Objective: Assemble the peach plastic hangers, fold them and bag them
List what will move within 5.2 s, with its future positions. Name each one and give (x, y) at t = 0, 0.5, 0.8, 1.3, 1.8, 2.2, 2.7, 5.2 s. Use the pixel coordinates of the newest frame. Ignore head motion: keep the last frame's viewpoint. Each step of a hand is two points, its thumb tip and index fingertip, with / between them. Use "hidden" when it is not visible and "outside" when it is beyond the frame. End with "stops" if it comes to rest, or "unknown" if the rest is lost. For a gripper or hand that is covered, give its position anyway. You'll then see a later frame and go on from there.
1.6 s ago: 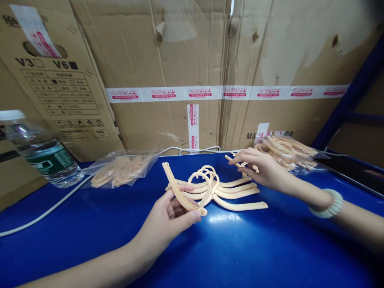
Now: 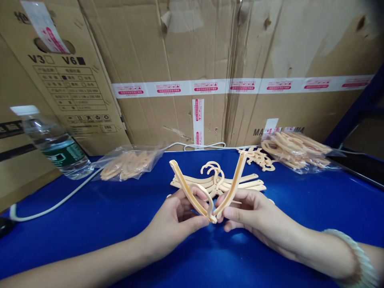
peach plastic hanger: (205, 211) (211, 216) (212, 215) (212, 215) (214, 204) (206, 199) (206, 165) (206, 165)
peach hanger arm: (234, 186) (236, 189) (240, 190) (245, 200) (249, 192) (247, 198) (254, 240) hidden
left hand: (213, 219)/(206, 202) (213, 221)/(203, 204) (212, 218)/(201, 203) (210, 216)/(200, 201) (208, 211)/(195, 204) (201, 201)/(191, 196) (187, 204)/(186, 198) (195, 185)/(201, 177)
right hand: (223, 215)/(216, 206) (219, 222)/(215, 218) (220, 220)/(217, 214) (218, 226)/(216, 219) (221, 213)/(229, 206) (250, 196)/(254, 191) (264, 231)/(269, 218) (255, 181)/(238, 164)

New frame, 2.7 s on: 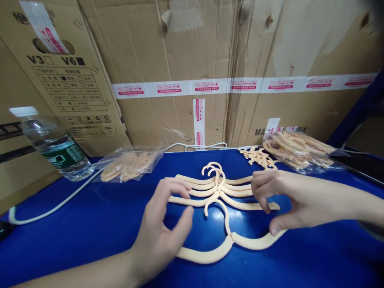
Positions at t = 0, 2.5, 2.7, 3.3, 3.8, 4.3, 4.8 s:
left hand: (188, 206)/(188, 201) (196, 186)/(202, 178) (196, 186)/(200, 182) (195, 186)/(200, 182) (195, 186)/(200, 182) (194, 184)/(199, 178) (189, 179)/(194, 172)
right hand: (268, 234)/(273, 221) (259, 183)/(241, 166) (229, 192)/(223, 167) (231, 194)/(225, 171) (232, 192)/(225, 172) (257, 156)/(249, 155) (257, 163)/(247, 159)

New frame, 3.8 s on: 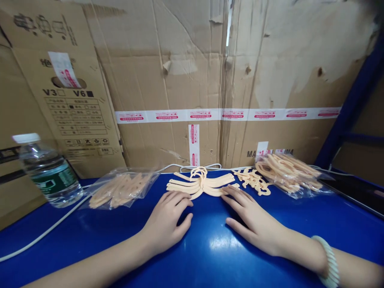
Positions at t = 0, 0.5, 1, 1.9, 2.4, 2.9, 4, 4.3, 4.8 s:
small peach hook clip: hidden hidden hidden hidden hidden hidden (239, 175) (252, 185) (251, 185)
left hand: (189, 214)/(194, 209) (187, 212)/(193, 204) (183, 206)/(189, 198) (181, 205)/(185, 203) (181, 202)/(186, 199) (181, 201)/(185, 203) (178, 197)/(184, 197) stops
right hand: (226, 220)/(220, 197) (249, 181)/(242, 179) (250, 188)/(241, 183) (260, 180)/(255, 183) (255, 182)/(248, 182) (255, 181)/(251, 182) (246, 187)/(245, 185) (242, 192)/(246, 184) (240, 192)/(247, 196)

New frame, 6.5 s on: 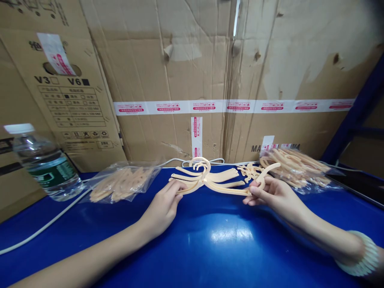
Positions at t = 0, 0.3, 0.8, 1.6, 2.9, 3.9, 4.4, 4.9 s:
peach plastic hanger: (204, 182) (205, 179) (198, 169) (208, 207) stops
peach plastic hanger: (206, 179) (206, 179) (206, 179) (206, 179) (206, 179) (208, 186) (211, 183) (207, 187)
small peach hook clip: (263, 175) (265, 175) (257, 177) (272, 214) (267, 203) stops
left hand: (181, 192)/(187, 193) (182, 192)/(188, 193) (180, 187)/(185, 185) (171, 214)/(178, 216) (169, 211)/(176, 207) (168, 211)/(177, 209) (166, 210)/(176, 201) (175, 218)/(187, 209)
right hand: (248, 186)/(253, 189) (248, 184)/(253, 186) (264, 176)/(257, 173) (276, 210)/(280, 211) (267, 171)/(266, 172) (253, 192)/(243, 199) (256, 180)/(258, 183) (246, 199)/(254, 200)

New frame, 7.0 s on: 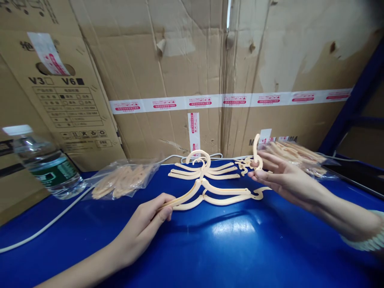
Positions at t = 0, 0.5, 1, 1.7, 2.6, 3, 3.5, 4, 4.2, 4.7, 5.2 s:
peach plastic hanger: (202, 180) (202, 181) (205, 185) (207, 194) (204, 197) (203, 205) (204, 204) (206, 202) (205, 200) stops
small peach hook clip: (257, 155) (260, 170) (256, 175) (253, 176) (263, 170) (270, 203) stops
left hand: (172, 206)/(174, 215) (172, 206)/(174, 215) (171, 208)/(175, 216) (171, 210)/(177, 215) (170, 207)/(175, 210) (172, 208)/(176, 206) (173, 214)/(185, 206) (170, 210)/(181, 210) (171, 210)/(182, 208) (169, 210)/(181, 206) (170, 210)/(178, 211)
right hand: (256, 172)/(253, 155) (251, 180)/(254, 184) (248, 184)/(248, 191) (246, 197)/(257, 192) (266, 157)/(269, 166) (263, 158)/(270, 170) (244, 210)/(239, 204) (246, 207)/(247, 206) (245, 205)/(246, 204) (250, 181)/(247, 183) (272, 207)/(251, 189)

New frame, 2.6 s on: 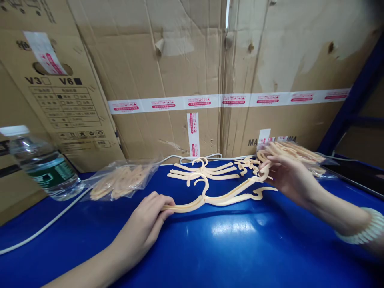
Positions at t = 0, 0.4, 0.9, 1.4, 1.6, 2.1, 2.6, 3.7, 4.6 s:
peach plastic hanger: (205, 201) (205, 201) (204, 197) (207, 196) (206, 194) stops
peach plastic hanger: (204, 198) (203, 205) (203, 205) (205, 202) stops
small peach hook clip: (263, 170) (270, 204) (270, 204) (270, 204) (270, 204) (270, 204) (270, 204) (263, 198) (263, 199)
left hand: (170, 208)/(174, 210) (171, 209)/(175, 206) (173, 215)/(185, 207) (170, 211)/(180, 210) (170, 211)/(181, 209) (168, 211)/(180, 207) (169, 211)/(177, 212) (168, 212)/(176, 210) (166, 205)/(172, 205)
right hand: (265, 157)/(269, 166) (262, 158)/(270, 170) (243, 210)/(239, 205) (246, 207)/(246, 206) (244, 205)/(246, 205) (250, 181)/(247, 183) (272, 207)/(250, 189) (271, 192)/(269, 193) (268, 200)/(264, 201)

